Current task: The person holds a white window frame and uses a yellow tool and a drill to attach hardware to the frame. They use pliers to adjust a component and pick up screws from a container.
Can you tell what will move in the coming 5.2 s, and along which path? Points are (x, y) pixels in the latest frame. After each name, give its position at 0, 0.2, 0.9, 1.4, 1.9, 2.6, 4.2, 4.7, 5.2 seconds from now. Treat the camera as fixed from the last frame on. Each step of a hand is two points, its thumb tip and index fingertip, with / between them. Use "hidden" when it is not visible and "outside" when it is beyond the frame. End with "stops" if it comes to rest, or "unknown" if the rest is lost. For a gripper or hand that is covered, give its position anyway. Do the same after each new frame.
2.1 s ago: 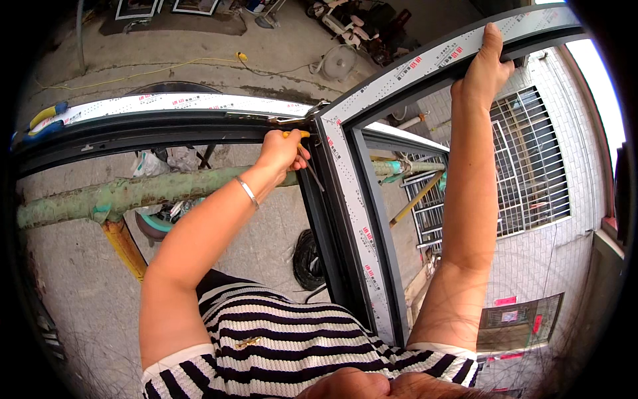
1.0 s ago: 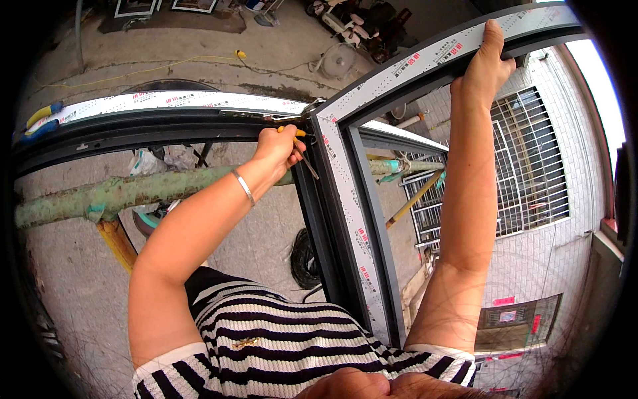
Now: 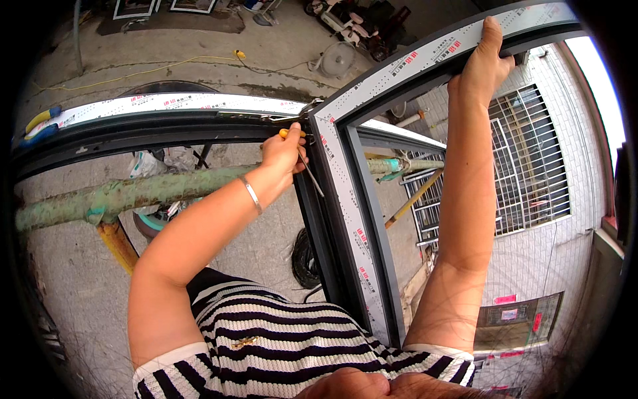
window sash with white protective film: (346, 190) (345, 190) (348, 193) (357, 207) (353, 209) (355, 219) (359, 220) (352, 261) (337, 332)
yellow-handled hex key: (291, 137) (287, 135) (291, 132) (297, 132) (297, 128) (298, 128) (176, 267) (172, 298) (97, 297)
left hand: (295, 125)/(302, 140) (295, 126)/(309, 138) (302, 142)/(287, 145) (302, 142)/(288, 146) (291, 115)/(289, 130) (289, 116)/(286, 130) (177, 267)/(178, 264) (169, 299)/(171, 297) (94, 294)/(99, 294)
right hand: (490, 21)/(496, 38) (489, 21)/(496, 36) (490, 19)/(497, 34) (494, 20)/(498, 38) (482, 18)/(494, 38) (487, 15)/(494, 31) (520, 53)/(505, 59) unknown

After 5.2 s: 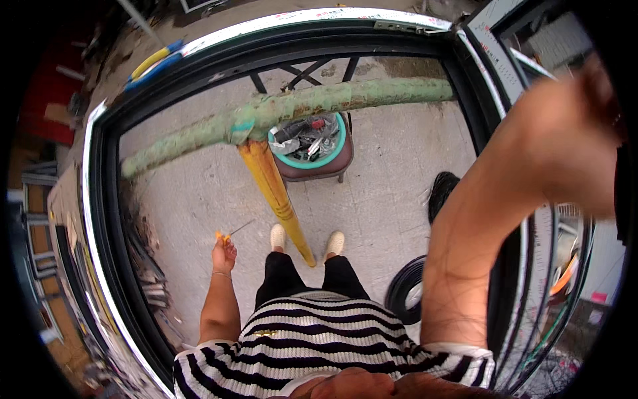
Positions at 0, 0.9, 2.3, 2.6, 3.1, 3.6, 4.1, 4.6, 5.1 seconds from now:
yellow-handled hex key: (223, 237) (271, 115) (283, 114) stops
gray and red cordless drill: (302, 128) (316, 118) (344, 222) (343, 224) stops
left hand: (220, 236)/(225, 236) (261, 112)/(264, 114) (300, 150)/(304, 148) (299, 151)/(309, 143) (296, 148)/(295, 147) (296, 150)/(297, 149) (297, 153)/(296, 151) (299, 148)/(298, 147) (290, 154)/(288, 155)

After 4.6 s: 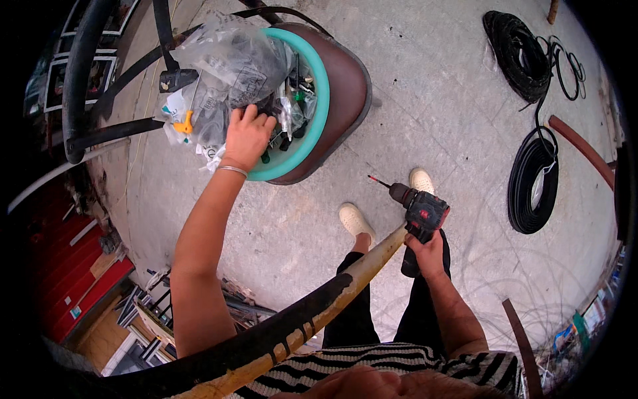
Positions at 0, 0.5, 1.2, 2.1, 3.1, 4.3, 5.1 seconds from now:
left hand: (268, 131)/(267, 129) (266, 150)/(266, 152) (275, 142)/(271, 144) (269, 151)/(266, 151) (241, 140)/(240, 139) (285, 129)/(275, 117) (269, 132)/(269, 128)

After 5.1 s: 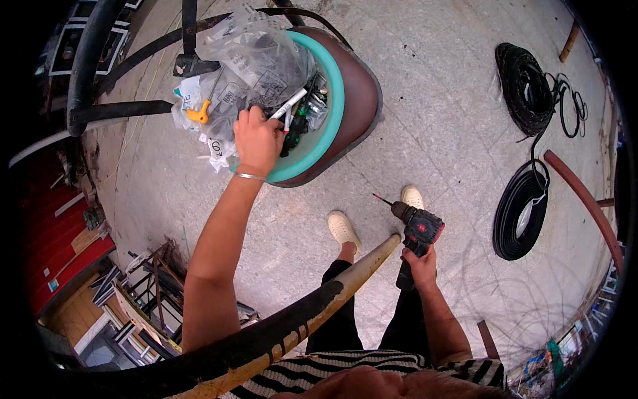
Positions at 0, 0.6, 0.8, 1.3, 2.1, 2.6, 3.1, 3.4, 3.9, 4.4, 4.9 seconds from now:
gray and red cordless drill: (422, 228) (420, 225) (418, 226) (420, 230) (425, 231) (445, 250) (420, 327) outside hidden hidden hidden
left hand: (278, 131)/(279, 128) (287, 127)/(285, 127) (288, 126)/(286, 124) (287, 126)/(286, 125) (276, 121)/(269, 114) (211, 265)/(213, 262) (262, 345)/(268, 337) unknown
right hand: (406, 250)/(412, 241) (405, 247)/(411, 238) (403, 248)/(409, 239) (405, 251)/(411, 241) (409, 257)/(416, 243) (421, 272)/(431, 256) (379, 354)/(389, 334) outside unknown

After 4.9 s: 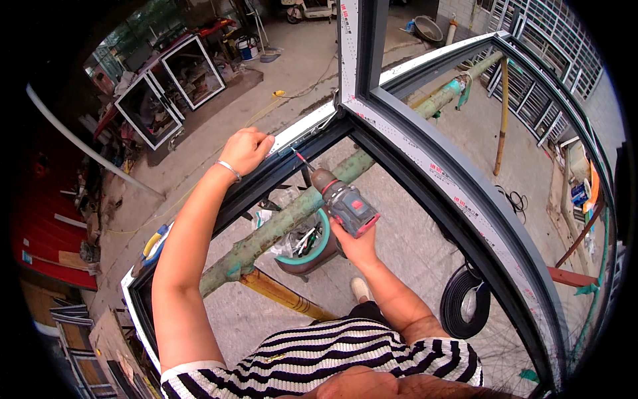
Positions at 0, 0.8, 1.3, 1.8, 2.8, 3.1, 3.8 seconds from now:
gray and red cordless drill: (349, 207) (354, 213) (351, 218) (354, 214) (376, 270) (352, 268) (348, 256)
left hand: (272, 139)/(263, 147) (277, 142)/(272, 152) (277, 141)/(268, 152) (277, 140)/(269, 153) (297, 234)/(310, 233) (320, 283)/(329, 272) (328, 300)/(330, 256)
right hand: (333, 221)/(337, 213) (341, 226)/(342, 217) (339, 224)/(341, 215) (338, 223)/(339, 214) (360, 284)/(347, 270) (349, 272)/(330, 267) (328, 264)/(318, 262)

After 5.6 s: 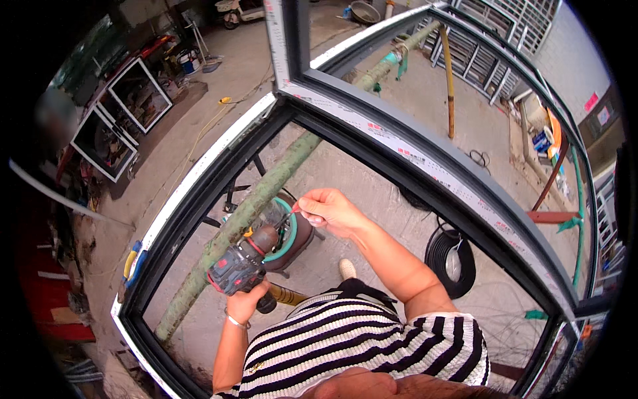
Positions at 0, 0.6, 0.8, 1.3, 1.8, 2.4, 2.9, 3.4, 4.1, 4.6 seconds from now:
window sash with white protective film: (429, 167) (429, 167) (429, 167) (429, 167) (402, 137) (397, 133) (401, 130) (401, 133) (404, 136) (399, 133)
gray and red cordless drill: (239, 269) (229, 272) (232, 270) (243, 203) (252, 168) (256, 158) (253, 158) (255, 162) stops
small metal screw: (300, 204) (296, 217) (295, 204) (297, 125) (306, 109) (314, 107) stops
left hand: (266, 285)/(260, 274) (256, 291)/(250, 277) (262, 286)/(256, 273) (270, 216)/(268, 206) (276, 178)/(278, 175) (279, 168)/(283, 164) (281, 168)/(281, 168) (284, 172)/(282, 172) (286, 169)/(284, 170) (290, 169)/(292, 167)
right hand: (301, 202)/(296, 210) (298, 206)/(298, 218) (290, 195)/(294, 208) (449, 132)/(431, 139) (340, 89)/(345, 94) (313, 99)/(308, 110) (324, 111)/(323, 121) stops

